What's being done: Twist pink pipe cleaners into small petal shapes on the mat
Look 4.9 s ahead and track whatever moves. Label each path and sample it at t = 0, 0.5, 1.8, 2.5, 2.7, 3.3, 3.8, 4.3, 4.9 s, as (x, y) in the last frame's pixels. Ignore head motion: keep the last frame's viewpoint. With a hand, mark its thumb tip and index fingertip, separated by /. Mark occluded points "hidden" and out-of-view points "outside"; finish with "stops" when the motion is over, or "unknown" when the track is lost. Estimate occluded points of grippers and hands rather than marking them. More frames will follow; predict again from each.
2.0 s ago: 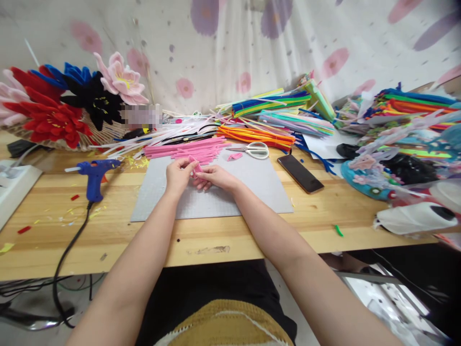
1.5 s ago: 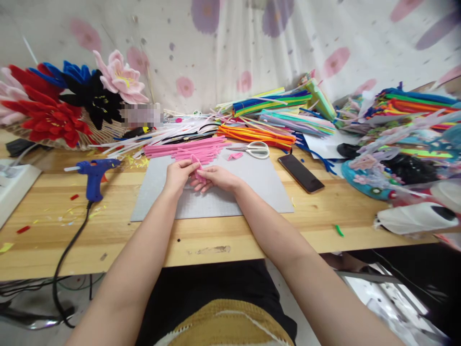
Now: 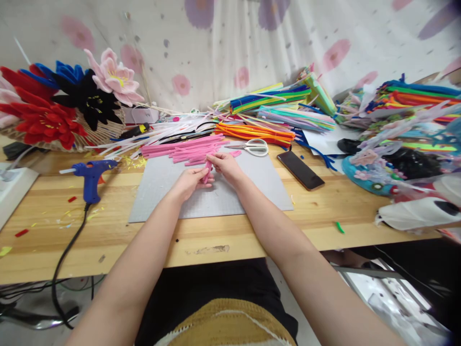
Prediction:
pink pipe cleaner petal: (207, 172) (205, 168) (207, 161) stops
left hand: (212, 168)/(212, 172) (210, 172)/(209, 177) (207, 172)/(203, 164) (199, 163)/(189, 160) (203, 161)/(199, 165) (207, 163)/(207, 167) (207, 164)/(203, 169) (205, 167)/(203, 170) (207, 164)/(205, 170)

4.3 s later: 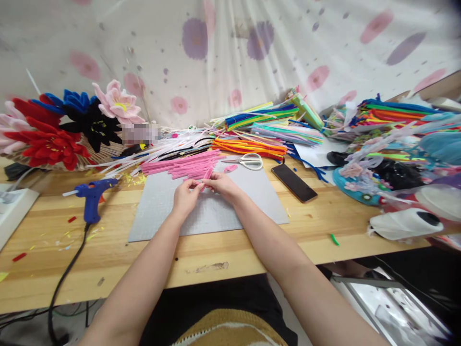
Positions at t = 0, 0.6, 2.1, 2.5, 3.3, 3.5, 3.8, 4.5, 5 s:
pink pipe cleaner petal: (206, 178) (204, 180) (205, 179) (202, 177) (196, 175) (198, 175) (203, 178) (206, 178) (203, 183)
left hand: (204, 184)/(202, 186) (206, 182)/(203, 186) (207, 187)/(201, 183) (208, 187)/(205, 184) (202, 181)/(196, 177) (203, 183)/(197, 172) (205, 187)/(198, 172) (205, 185)/(194, 173) (201, 191)/(195, 183)

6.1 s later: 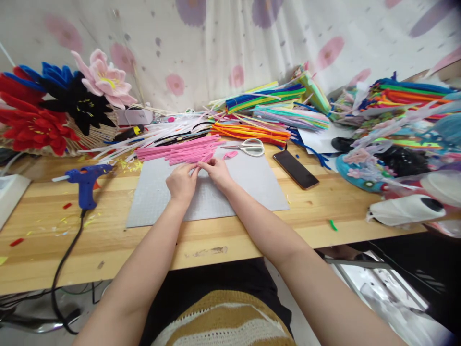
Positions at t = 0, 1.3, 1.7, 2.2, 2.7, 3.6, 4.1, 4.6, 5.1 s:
left hand: (198, 167)/(198, 165) (203, 170)/(203, 167) (200, 171)/(203, 170) (201, 173)/(201, 174) (202, 174)/(201, 175) (208, 172)/(205, 176) stops
right hand: (197, 162)/(203, 165) (201, 161)/(208, 165) (200, 163)/(206, 167) (198, 166)/(205, 169) (198, 167)/(206, 170) (199, 168)/(208, 169) (201, 170)/(205, 172) (199, 169)/(203, 170) (196, 164)/(204, 169)

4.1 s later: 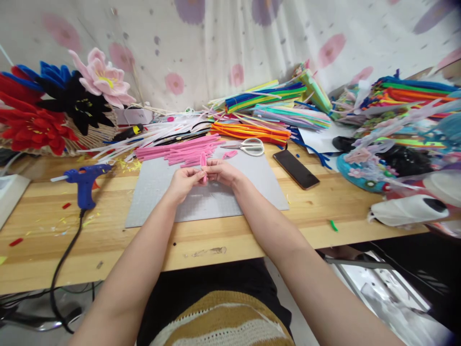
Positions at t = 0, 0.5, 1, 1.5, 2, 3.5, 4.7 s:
pink pipe cleaner petal: (204, 167) (202, 164) (202, 165) (201, 165) (190, 170) (198, 174) (192, 175)
left hand: (209, 173)/(206, 178) (207, 176)/(205, 176) (206, 173)/(204, 177) (205, 167)/(205, 172) (204, 172)/(198, 173) (195, 164)/(190, 167) (196, 168)/(192, 176)
right hand: (200, 170)/(205, 172) (198, 169)/(203, 169) (195, 164)/(204, 169) (197, 158)/(203, 166) (193, 166)/(197, 169) (192, 165)/(194, 175) (192, 176)/(194, 182)

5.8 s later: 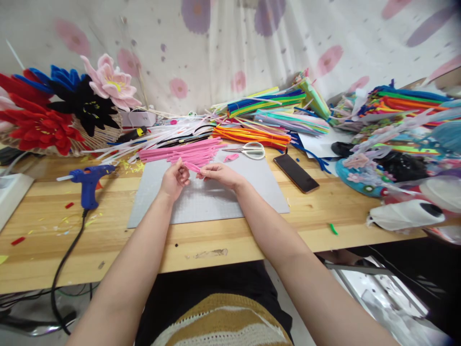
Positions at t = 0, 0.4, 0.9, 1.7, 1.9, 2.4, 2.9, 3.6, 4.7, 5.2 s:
left hand: (189, 158)/(187, 170) (200, 164)/(192, 173) (199, 168)/(195, 172) (201, 169)/(200, 171) (199, 169)/(199, 169) (197, 172)/(198, 169) (198, 171)/(200, 168) (200, 170)/(200, 167) (201, 169)/(200, 166) (198, 171)/(196, 168)

